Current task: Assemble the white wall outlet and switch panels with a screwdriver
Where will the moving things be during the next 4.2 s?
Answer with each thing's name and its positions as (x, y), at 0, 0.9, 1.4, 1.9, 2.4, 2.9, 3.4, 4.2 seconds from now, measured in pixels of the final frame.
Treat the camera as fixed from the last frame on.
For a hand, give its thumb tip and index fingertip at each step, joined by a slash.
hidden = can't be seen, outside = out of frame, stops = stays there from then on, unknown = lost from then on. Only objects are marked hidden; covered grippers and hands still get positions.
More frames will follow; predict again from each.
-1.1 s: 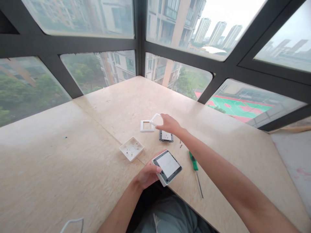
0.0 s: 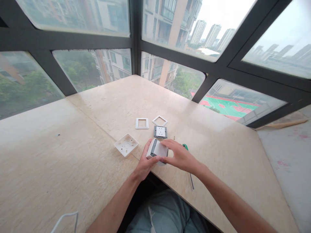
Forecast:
white switch box with dark mechanism: (157, 150) (164, 157) (165, 160) (168, 161) (168, 162) (168, 163) (170, 164) (173, 165)
left hand: (159, 155)/(151, 139) (172, 171)/(159, 142) (173, 175)/(163, 147) (172, 174)/(166, 151) (171, 169)/(169, 155) (171, 169)/(170, 157) (170, 168)/(172, 160) (171, 169)/(179, 166)
right hand: (161, 160)/(158, 148) (170, 158)/(168, 151) (171, 159)/(171, 152) (173, 162)/(173, 157) (175, 160)/(177, 161) (175, 160)/(176, 162) (176, 160)/(178, 164) (180, 163)/(178, 159)

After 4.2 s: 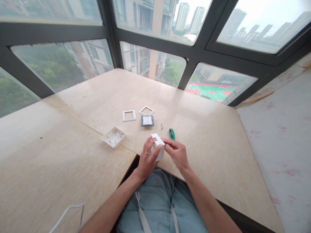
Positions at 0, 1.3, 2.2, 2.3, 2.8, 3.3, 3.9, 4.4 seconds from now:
green-handled screwdriver: (172, 135) (172, 135) (180, 140) (187, 139) (209, 146) (196, 141) (193, 142) (191, 151)
left hand: (157, 151)/(162, 146) (164, 155)/(157, 145) (156, 149)/(153, 139) (156, 149)/(153, 139) (157, 145)/(156, 139) (157, 145)/(156, 138) (158, 145)/(154, 139) (161, 146)/(155, 138)
right hand: (163, 144)/(162, 141) (168, 145)/(163, 140) (178, 135)/(177, 135) (185, 132)/(183, 132) (207, 146)/(225, 138) (192, 143)/(207, 134) (191, 146)/(196, 141) (189, 156)/(183, 149)

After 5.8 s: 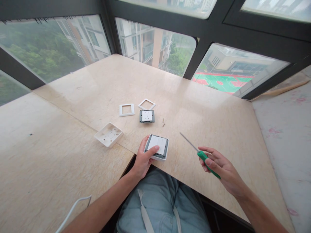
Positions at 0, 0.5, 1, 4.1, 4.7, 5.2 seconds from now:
green-handled screwdriver: (203, 157) (172, 143) (180, 134) (187, 139) (183, 136) (183, 136)
white rocker cover: (161, 146) (159, 145) (168, 133) (153, 128) stops
left hand: (160, 146)/(153, 137) (157, 147)/(146, 134) (154, 143)/(143, 134) (152, 143)/(147, 133) (161, 156)/(147, 133) (161, 157)/(148, 134)
right hand: (204, 158)/(198, 150) (162, 147)/(166, 143) (169, 131)/(173, 130) (188, 144)/(184, 134) (157, 146)/(155, 131) (160, 143)/(160, 137)

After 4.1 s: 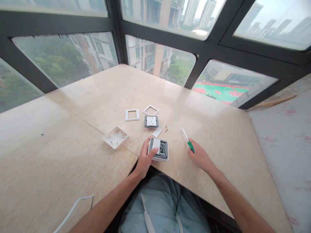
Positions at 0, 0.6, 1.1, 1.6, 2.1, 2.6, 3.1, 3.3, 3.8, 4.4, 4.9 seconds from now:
white switch box with dark mechanism: (159, 150) (159, 149) (160, 150) (149, 147) (146, 140) stops
green-handled screwdriver: (190, 144) (186, 140) (186, 140) (186, 140) (186, 140) (186, 140) (186, 140) (186, 140) (186, 140) (191, 143) (180, 137)
white rocker cover: (156, 144) (158, 147) (163, 149) (170, 140) (156, 128) (128, 120) (115, 120) stops
left hand: (157, 147)/(152, 137) (165, 159)/(152, 137) (166, 160)/(153, 138) (151, 157)/(145, 140) (135, 145)/(139, 134) (167, 191)/(163, 183) (158, 189)/(155, 177) (156, 188)/(154, 176) (176, 203)/(174, 191) (188, 156)/(186, 160) (184, 151)/(183, 157)
right hand: (190, 149)/(186, 139) (162, 149)/(160, 135) (166, 146)/(165, 141) (173, 143)/(176, 140) (160, 128)/(163, 126) (127, 121)/(129, 120) (127, 119)/(123, 121) (149, 123)/(146, 125) (206, 156)/(203, 156) (188, 152)/(190, 147) (178, 146)/(175, 136)

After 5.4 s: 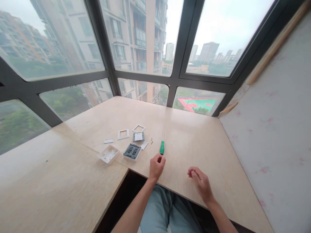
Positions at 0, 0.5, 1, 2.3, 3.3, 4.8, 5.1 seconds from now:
green-handled screwdriver: (162, 146) (164, 146) (162, 145) (162, 146) (150, 148) (150, 144) (143, 141)
left hand: (164, 156)/(163, 163) (164, 156)/(163, 162) (164, 155)/(164, 161) (162, 155)/(161, 155) (147, 154)/(145, 153) (135, 157)/(130, 147) (138, 158)/(129, 147)
right hand: (192, 170)/(188, 173) (210, 175)/(206, 175) (214, 174)/(210, 179) (214, 175)/(211, 177) (213, 175)/(211, 178) (153, 148)/(156, 143) (143, 140)/(147, 135)

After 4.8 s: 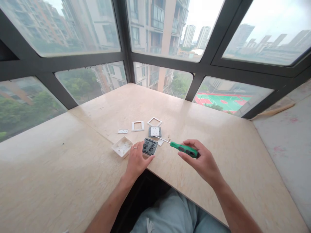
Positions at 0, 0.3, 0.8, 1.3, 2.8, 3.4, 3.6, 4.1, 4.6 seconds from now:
green-handled screwdriver: (179, 148) (173, 143) (162, 135) (163, 133) (159, 137) stops
right hand: (180, 151)/(182, 144) (169, 141)/(173, 134) (159, 135)/(161, 131) (161, 132)/(161, 125) (149, 129)/(159, 127) (154, 128)/(159, 129) (158, 140)/(151, 135) (161, 137)/(153, 134) (158, 136)/(153, 134)

